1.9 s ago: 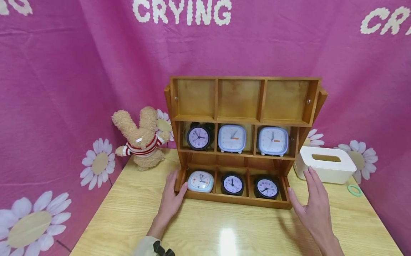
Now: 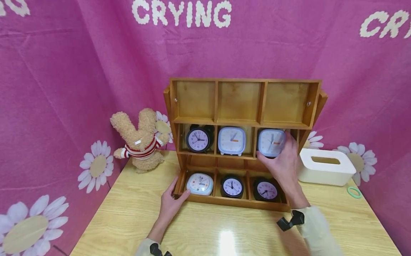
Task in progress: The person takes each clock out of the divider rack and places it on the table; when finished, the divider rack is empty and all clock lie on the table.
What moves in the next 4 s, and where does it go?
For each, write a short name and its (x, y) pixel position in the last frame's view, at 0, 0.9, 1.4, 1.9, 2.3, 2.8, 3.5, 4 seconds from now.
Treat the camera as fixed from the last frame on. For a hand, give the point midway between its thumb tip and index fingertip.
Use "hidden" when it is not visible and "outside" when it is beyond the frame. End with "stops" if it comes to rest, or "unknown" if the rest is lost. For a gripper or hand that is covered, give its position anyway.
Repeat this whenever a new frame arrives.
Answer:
blue square alarm clock: (272, 143) (275, 146) (287, 164) (308, 180) (324, 188) (333, 194) (336, 197) (339, 195)
right hand: (272, 140) (274, 144) (287, 161) (307, 178) (323, 184) (333, 189) (335, 195) (341, 195)

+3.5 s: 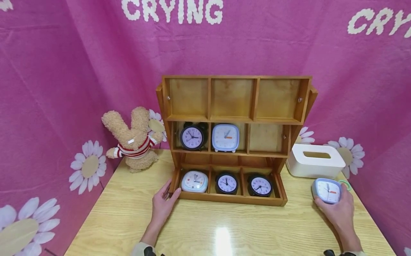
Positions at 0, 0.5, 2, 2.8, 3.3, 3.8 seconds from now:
right hand: (326, 188) (332, 188) (330, 184) (274, 167) (253, 155) (237, 144)

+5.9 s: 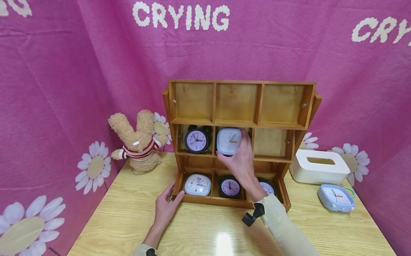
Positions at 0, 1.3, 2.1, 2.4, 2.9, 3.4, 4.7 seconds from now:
blue square alarm clock: (229, 142) (247, 159) (270, 185) (282, 190) (305, 189) (304, 192) (308, 193)
right hand: (231, 140) (249, 157) (271, 181) (282, 186) (304, 187) (304, 190) (308, 193)

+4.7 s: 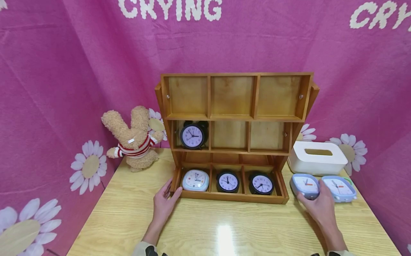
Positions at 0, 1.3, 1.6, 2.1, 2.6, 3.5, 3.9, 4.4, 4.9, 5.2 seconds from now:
black twin-bell alarm clock: (193, 136) (193, 136) (193, 136) (193, 136) (193, 136) (191, 136) (189, 136) (190, 139) (199, 155) (215, 168)
right hand: (306, 185) (256, 165) (229, 158) (203, 145) (196, 138) (194, 135) (191, 136) (192, 139) (200, 154) (216, 166)

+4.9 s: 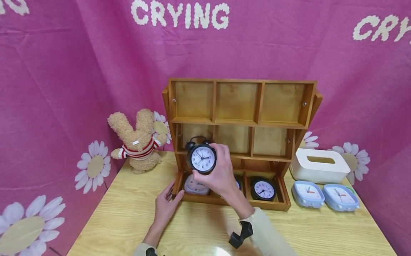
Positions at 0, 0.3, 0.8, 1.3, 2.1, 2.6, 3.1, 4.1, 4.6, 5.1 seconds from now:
black twin-bell alarm clock: (202, 158) (218, 172) (248, 186) (279, 201) (348, 226) (359, 232) (355, 233) (360, 235) stops
left hand: (183, 183) (183, 183) (182, 183) (183, 183) (182, 184) (183, 184) (182, 184) (182, 184) (182, 184) (192, 178)
right hand: (204, 157) (219, 170) (248, 184) (280, 197) (347, 221) (359, 228) (354, 228) (282, 198) (280, 192) (281, 192)

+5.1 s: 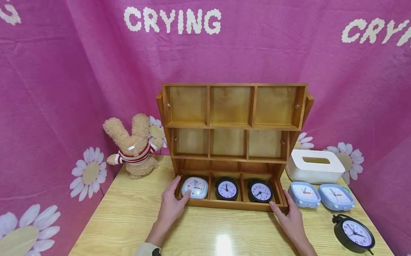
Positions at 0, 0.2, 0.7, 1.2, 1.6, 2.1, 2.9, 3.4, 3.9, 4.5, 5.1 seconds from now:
pale blue rounded clock with colorful dial: (195, 188) (195, 188) (196, 186) (196, 186) (196, 186) (197, 186) (197, 181) (191, 179) (170, 181) (152, 184) (154, 188)
left hand: (188, 182) (197, 183) (202, 185) (201, 185) (201, 185) (202, 185) (202, 183) (195, 178) (175, 179) (159, 181) (159, 185)

